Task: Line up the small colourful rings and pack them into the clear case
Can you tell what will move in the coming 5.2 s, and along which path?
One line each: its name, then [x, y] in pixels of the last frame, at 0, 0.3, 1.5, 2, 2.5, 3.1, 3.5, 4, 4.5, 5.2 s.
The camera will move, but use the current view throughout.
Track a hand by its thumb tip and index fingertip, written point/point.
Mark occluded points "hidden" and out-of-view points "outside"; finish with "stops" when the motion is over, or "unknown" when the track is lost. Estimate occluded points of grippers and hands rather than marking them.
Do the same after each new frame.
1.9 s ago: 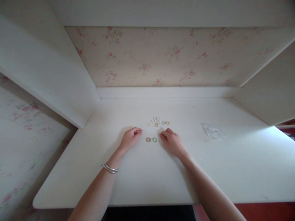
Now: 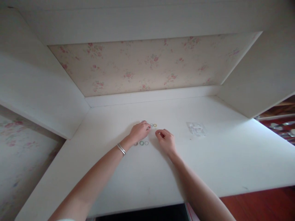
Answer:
blue ring: [150, 126] [150, 126] [148, 142] [147, 143] [147, 142] hidden hidden hidden hidden hidden
blue ring: [152, 125] [152, 125] [152, 125] [152, 125] [151, 136] [145, 142] stops
left hand: [150, 129]/[151, 129] [151, 127]/[151, 130] [147, 145]/[147, 145] [145, 143]/[146, 145] [134, 133]/[135, 134] [126, 138]/[128, 139] [126, 139]/[128, 140] [127, 138]/[129, 138] [142, 124]/[144, 124] [141, 124]/[143, 125]
right hand: [158, 133]/[155, 134] [158, 133]/[155, 134] [156, 133]/[153, 135] [155, 135]/[152, 134] [153, 136]/[152, 138] [146, 142]/[145, 143] [146, 143]/[145, 144] [152, 135]/[151, 137] [154, 133]/[152, 135] [154, 133]/[152, 135]

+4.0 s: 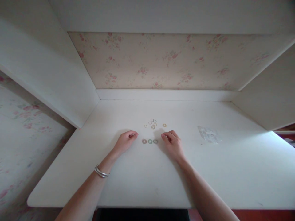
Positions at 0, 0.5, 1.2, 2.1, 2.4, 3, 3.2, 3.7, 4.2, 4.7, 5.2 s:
blue ring: [155, 121] [155, 121] [153, 119] [153, 120] [154, 122] [156, 141] [157, 141] [156, 141] [156, 141] hidden hidden
left hand: [138, 134]/[139, 135] [153, 122]/[154, 122] [152, 122]/[152, 123] [153, 123]/[153, 123] [155, 122]/[154, 122] [156, 141]/[156, 142] [158, 142]/[158, 143] [138, 132]/[138, 133] [137, 133]/[138, 134] stops
right hand: [164, 135]/[161, 136] [166, 132]/[163, 134] [165, 133]/[163, 135] [165, 133]/[162, 135] [164, 133]/[162, 135] [165, 133]/[162, 135] [165, 133]/[162, 135] [164, 134]/[161, 136] [161, 135]/[159, 136] [154, 127]/[152, 127] [155, 129]/[153, 129]

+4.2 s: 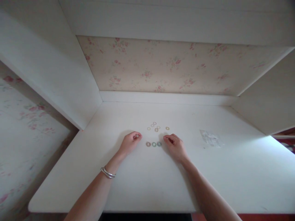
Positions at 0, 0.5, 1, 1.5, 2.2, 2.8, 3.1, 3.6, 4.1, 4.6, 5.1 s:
yellow ring: [156, 130] [156, 129] [157, 130] [162, 131] [166, 143] stops
deep yellow ring: [167, 128] [167, 128] [167, 128] [167, 128] [167, 128] [167, 128] [167, 129] [169, 131] [169, 132] [168, 138] [168, 136]
right hand: [166, 137]/[163, 139] [158, 130]/[156, 130] [159, 132]/[156, 132] [163, 132]/[161, 133] [169, 146]/[166, 145] [171, 142]/[168, 142] [171, 134]/[168, 129] [171, 133]/[169, 133] [171, 134]/[169, 132] [172, 133]/[170, 133] [171, 135]/[169, 135]

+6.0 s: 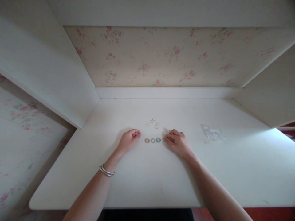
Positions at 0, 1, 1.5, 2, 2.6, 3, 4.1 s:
yellow ring: [147, 125] [147, 125] [148, 125] [165, 139] [165, 140] hidden hidden
left hand: [141, 134]/[141, 134] [143, 133]/[142, 134] [148, 125]/[148, 126] [165, 139]/[165, 140] [152, 129]/[152, 130] [146, 134]/[146, 136] [145, 134]/[146, 135]
right hand: [167, 137]/[165, 138] [171, 134]/[168, 135] [175, 129]/[171, 131] [175, 130]/[171, 131] [171, 134]/[169, 133] [170, 133]/[169, 135] [169, 131]/[167, 132]

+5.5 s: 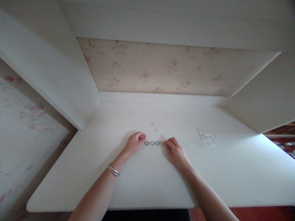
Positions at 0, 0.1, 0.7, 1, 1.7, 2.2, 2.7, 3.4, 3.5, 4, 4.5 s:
yellow ring: [151, 125] [151, 125] [151, 125] [151, 124] [165, 142] [165, 143] hidden hidden hidden hidden hidden
blue ring: [156, 130] [156, 130] [156, 130] [156, 130] [156, 130] [156, 130] [156, 130] [157, 132] [158, 136] [157, 143] [158, 142]
left hand: [145, 137]/[146, 138] [145, 137]/[146, 138] [151, 128]/[151, 126] [153, 126]/[152, 127] [167, 143]/[166, 144] [159, 137]/[159, 138] [143, 135]/[144, 137] [142, 136]/[143, 138] [142, 136]/[143, 138] [142, 137]/[143, 138] [150, 133]/[151, 135]
right hand: [167, 144]/[163, 144] [167, 144]/[163, 144] [173, 138]/[170, 139] [173, 138]/[170, 139] [173, 138]/[170, 139] [172, 139]/[169, 139] [161, 134]/[159, 134] [157, 133]/[156, 135] [158, 135]/[157, 138] [160, 142]/[160, 145] [174, 137]/[172, 138]

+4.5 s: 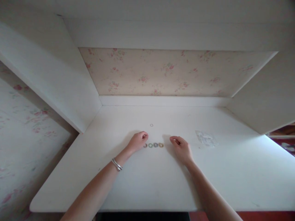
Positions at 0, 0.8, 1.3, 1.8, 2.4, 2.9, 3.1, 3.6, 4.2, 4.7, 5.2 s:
blue ring: [151, 125] [152, 126] [156, 144] stops
clear plastic case: [206, 139] [206, 139] [206, 139] [206, 139] [206, 139] [206, 139] [208, 139] [174, 135] [138, 140] [137, 139] [137, 136]
clear plastic lid: hidden hidden hidden hidden hidden hidden hidden hidden [140, 138] [152, 132] [188, 135]
left hand: [148, 135]/[148, 137] [153, 126]/[153, 128] [156, 143]/[157, 144] [152, 141]/[153, 142] [137, 138]/[137, 138] [136, 139]/[137, 140] [136, 139]/[137, 140] [141, 144]/[139, 135] [142, 147]/[137, 130] [143, 147]/[137, 131] [141, 144]/[134, 130]
right hand: [171, 139]/[169, 140] [172, 139]/[169, 140] [172, 139]/[169, 139] [172, 139]/[169, 139] [173, 139]/[171, 140] [198, 136]/[204, 131] [200, 138]/[207, 133] [170, 133]/[172, 128] [140, 143]/[139, 135] [154, 134]/[150, 130] [192, 131]/[188, 134]

